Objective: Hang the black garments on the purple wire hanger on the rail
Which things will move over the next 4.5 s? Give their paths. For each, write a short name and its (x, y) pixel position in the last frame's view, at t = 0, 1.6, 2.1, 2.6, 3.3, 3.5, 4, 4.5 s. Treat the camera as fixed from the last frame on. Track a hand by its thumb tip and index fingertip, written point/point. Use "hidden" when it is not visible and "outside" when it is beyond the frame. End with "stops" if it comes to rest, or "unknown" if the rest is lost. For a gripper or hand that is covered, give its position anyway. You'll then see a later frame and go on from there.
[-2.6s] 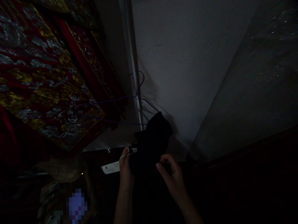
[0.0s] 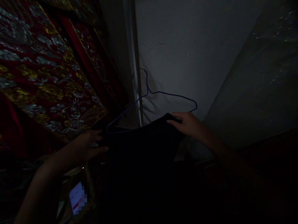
black short-sleeved garment: (142, 171) (151, 157) (136, 183) (132, 170) (138, 150) (144, 154) (146, 155) (143, 158)
purple wire hanger: (150, 105) (146, 102) (119, 123) (94, 142) (135, 97) (139, 104) (135, 106) (135, 106)
left hand: (107, 145)/(102, 142) (112, 116)/(112, 116) (129, 122)/(131, 118) (92, 154)/(89, 156) (98, 144)/(104, 138) (131, 153)/(138, 139) (141, 158)/(143, 155) (142, 167)/(141, 160)
right hand: (168, 120)/(171, 123) (195, 102)/(190, 109) outside/(159, 194) (153, 132)/(151, 126) (182, 90)/(178, 95) (187, 101)/(182, 105) (176, 128)/(179, 128) (143, 160)/(147, 172)

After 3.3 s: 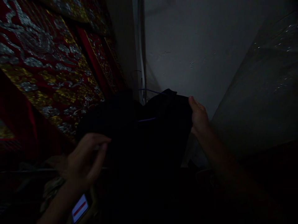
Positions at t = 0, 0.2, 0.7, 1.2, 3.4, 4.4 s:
black short-sleeved garment: (144, 156) (150, 159) (151, 161) (148, 164) (145, 169) (145, 182)
purple wire hanger: (144, 103) (147, 109) (143, 111) stops
left hand: (108, 147)/(113, 142) (137, 158)/(145, 144) (146, 164)/(148, 161) (147, 174)/(146, 166) (111, 142)/(123, 144) (139, 152)/(138, 157)
right hand: (188, 97)/(184, 101) (193, 108)/(188, 111) (182, 133)/(185, 134) (149, 166)/(152, 178) (151, 166)/(155, 177) (169, 110)/(162, 113)

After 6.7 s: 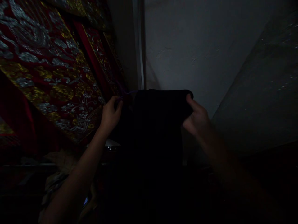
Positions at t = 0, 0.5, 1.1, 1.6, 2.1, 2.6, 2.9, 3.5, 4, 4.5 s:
black short-sleeved garment: (149, 156) (134, 181) (145, 149) (140, 157) (135, 158) (139, 155) (137, 155) (143, 155) (139, 156) (143, 151)
purple wire hanger: (128, 98) (132, 131) (154, 96) (142, 105) stops
left hand: (121, 102)/(123, 101) (150, 122)/(149, 120) (107, 135)/(119, 136) (124, 160)/(122, 155) (118, 168)/(106, 165) (145, 169)/(146, 167) (147, 168)/(149, 172) (140, 131)/(141, 122) (116, 111)/(119, 113) (117, 148)/(119, 153)

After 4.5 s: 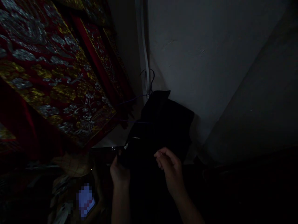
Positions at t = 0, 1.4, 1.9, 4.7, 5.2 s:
black short-sleeved garment: (151, 152) (145, 168) (155, 164) (154, 162) (159, 158)
purple wire hanger: (147, 105) (147, 105) (147, 105) (129, 114) (152, 105)
left hand: (123, 149)/(125, 155) (121, 143)/(119, 148) (127, 119)/(121, 126) (104, 136)/(109, 123) (148, 152)/(153, 134)
right hand: (157, 150)/(156, 158) (159, 117)/(163, 124) (180, 118)/(190, 126) (188, 94)/(180, 103) (206, 100)/(196, 106)

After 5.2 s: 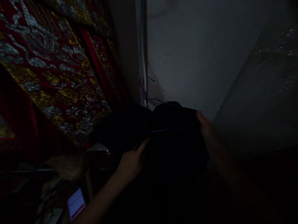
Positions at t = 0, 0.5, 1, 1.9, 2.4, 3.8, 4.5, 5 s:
black short-sleeved garment: (154, 162) (149, 160) (146, 161) (147, 162) (143, 159) (146, 157) (157, 183) (160, 167)
left hand: (143, 156)/(149, 138) (147, 162)/(147, 162) (143, 170)/(135, 156) (149, 170)/(150, 170) (152, 167)/(150, 169) (110, 152)/(110, 155) (151, 148)/(159, 143) (140, 158)/(138, 159)
right hand: (196, 108)/(188, 113) (173, 161)/(171, 165) (146, 167)/(148, 172) (150, 166)/(152, 176) (154, 125)/(153, 130) (157, 153)/(158, 161) (163, 163)/(160, 158) (172, 119)/(167, 117)

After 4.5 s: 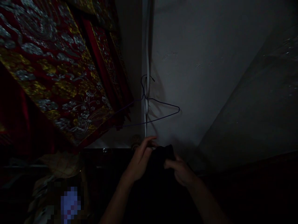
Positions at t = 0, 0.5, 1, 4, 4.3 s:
black short-sleeved garment: (156, 184) (159, 167) (148, 172) (139, 155) (145, 154)
purple wire hanger: (145, 109) (145, 109) (145, 109) (165, 104) (148, 102)
left hand: (151, 148)/(159, 143) (138, 157)/(136, 158) (119, 150)/(116, 156) unknown
right hand: (162, 163)/(159, 158) (174, 119)/(168, 117) (167, 120)/(170, 126) (180, 129)/(184, 105) (171, 126)/(172, 100)

